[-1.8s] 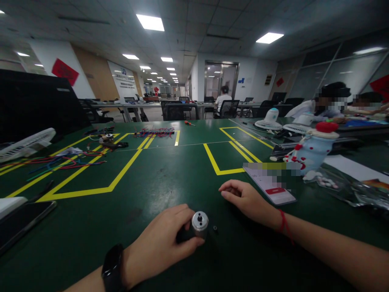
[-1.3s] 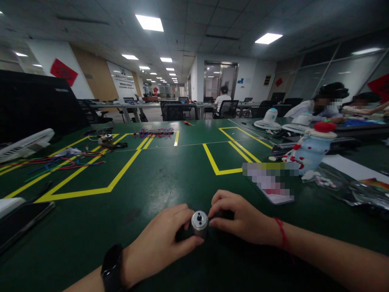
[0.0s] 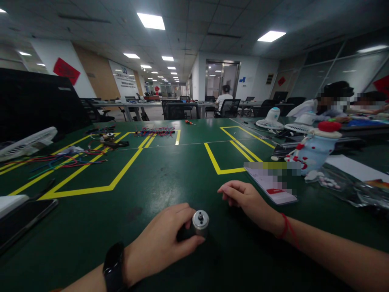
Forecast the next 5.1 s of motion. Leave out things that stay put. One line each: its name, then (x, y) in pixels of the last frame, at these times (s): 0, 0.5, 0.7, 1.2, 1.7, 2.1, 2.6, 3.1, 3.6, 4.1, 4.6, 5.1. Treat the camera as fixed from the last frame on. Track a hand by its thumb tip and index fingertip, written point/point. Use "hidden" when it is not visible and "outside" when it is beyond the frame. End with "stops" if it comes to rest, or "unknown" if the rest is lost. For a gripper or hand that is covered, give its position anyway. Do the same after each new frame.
small dark metal nut: (201, 216) (207, 205) (210, 200) (216, 230) (216, 229) (203, 215) (201, 216) (201, 216) (214, 226) (217, 229) (210, 214) (202, 216)
right hand: (221, 188)/(218, 194) (205, 219)/(201, 214) (211, 204)/(210, 205) (222, 194)/(221, 196) (220, 232)/(217, 226) (206, 217)/(204, 213) (225, 180)/(223, 187) (211, 208)/(209, 206) (216, 228)/(215, 224) (225, 185)/(224, 189) (211, 218)/(209, 215) (213, 199)/(209, 194)

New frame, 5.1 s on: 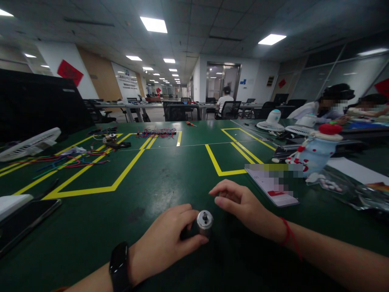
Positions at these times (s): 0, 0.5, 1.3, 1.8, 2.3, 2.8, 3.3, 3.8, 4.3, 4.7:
small dark metal nut: (205, 217) (205, 217) (217, 228) (218, 228) (205, 213) (206, 218) (206, 218) (211, 198) (220, 230) (220, 230)
right hand: (216, 200)/(211, 196) (218, 202)/(217, 204) (221, 234)/(216, 231) (223, 200)/(221, 201) (210, 214)/(207, 211) (212, 216)/(203, 209) (223, 186)/(221, 190) (213, 201)/(210, 202) (223, 233)/(214, 226) (230, 182)/(227, 186)

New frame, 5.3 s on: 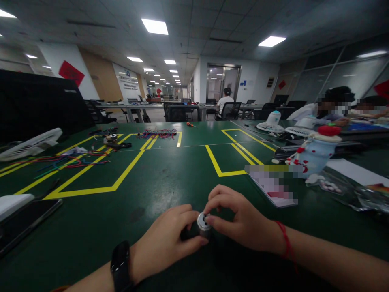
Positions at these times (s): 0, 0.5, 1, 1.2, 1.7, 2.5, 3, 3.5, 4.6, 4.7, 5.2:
small dark metal nut: (205, 217) (205, 218) (205, 218) (205, 215) (218, 230) (217, 233) (205, 215) (206, 221) (206, 218) (209, 206) (219, 229)
right hand: (209, 219)/(206, 216) (225, 183)/(220, 186) (212, 214)/(207, 211) (208, 216)/(208, 215) (221, 221)/(219, 217) (220, 240)/(218, 230) (207, 218)/(206, 215) (212, 231)/(204, 220) (210, 222)/(206, 216) (211, 209)/(210, 209) (221, 226)/(219, 223)

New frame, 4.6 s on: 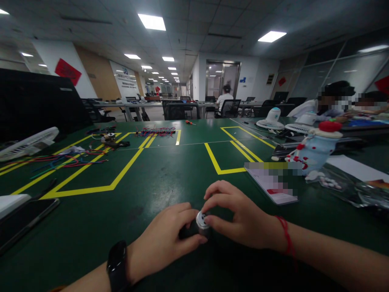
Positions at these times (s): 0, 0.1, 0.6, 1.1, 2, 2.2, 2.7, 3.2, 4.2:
small dark metal nut: (204, 216) (206, 204) (217, 227) (217, 227) (217, 227) (217, 227) (202, 216) (216, 227) (211, 208)
right hand: (208, 220)/(204, 214) (209, 207)/(208, 207) (219, 224)/(217, 221) (222, 208)/(220, 202) (223, 184)/(218, 188) (222, 186)/(219, 189) (206, 219)/(200, 215) (221, 233)/(217, 230) (211, 213)/(210, 208)

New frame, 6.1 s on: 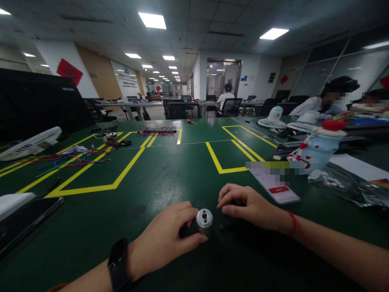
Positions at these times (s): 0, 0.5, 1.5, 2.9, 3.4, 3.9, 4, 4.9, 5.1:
small dark metal nut: (221, 228) (221, 228) (221, 228) (221, 228) (221, 228) (221, 228) (221, 228) (206, 213) (211, 200)
right hand: (223, 212)/(219, 211) (222, 208)/(220, 205) (228, 178)/(225, 180) (227, 190)/(225, 192) (225, 229)/(220, 217) (204, 221)/(201, 219) (210, 208)/(206, 204) (209, 217)/(206, 210) (211, 204)/(212, 204)

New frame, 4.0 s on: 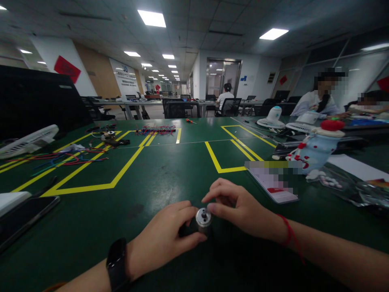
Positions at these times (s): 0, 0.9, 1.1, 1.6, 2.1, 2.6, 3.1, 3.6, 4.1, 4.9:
small dark metal nut: (204, 212) (205, 213) (210, 200) (218, 228) (218, 228) (204, 211) (205, 214) (205, 214) (216, 225) (218, 227)
right hand: (209, 207)/(205, 203) (208, 216)/(205, 209) (211, 203)/(211, 203) (224, 197)/(221, 196) (222, 218)/(219, 209) (208, 214)/(205, 212) (226, 179)/(225, 183) (212, 207)/(210, 201) (220, 228)/(218, 225) (225, 199)/(224, 196)

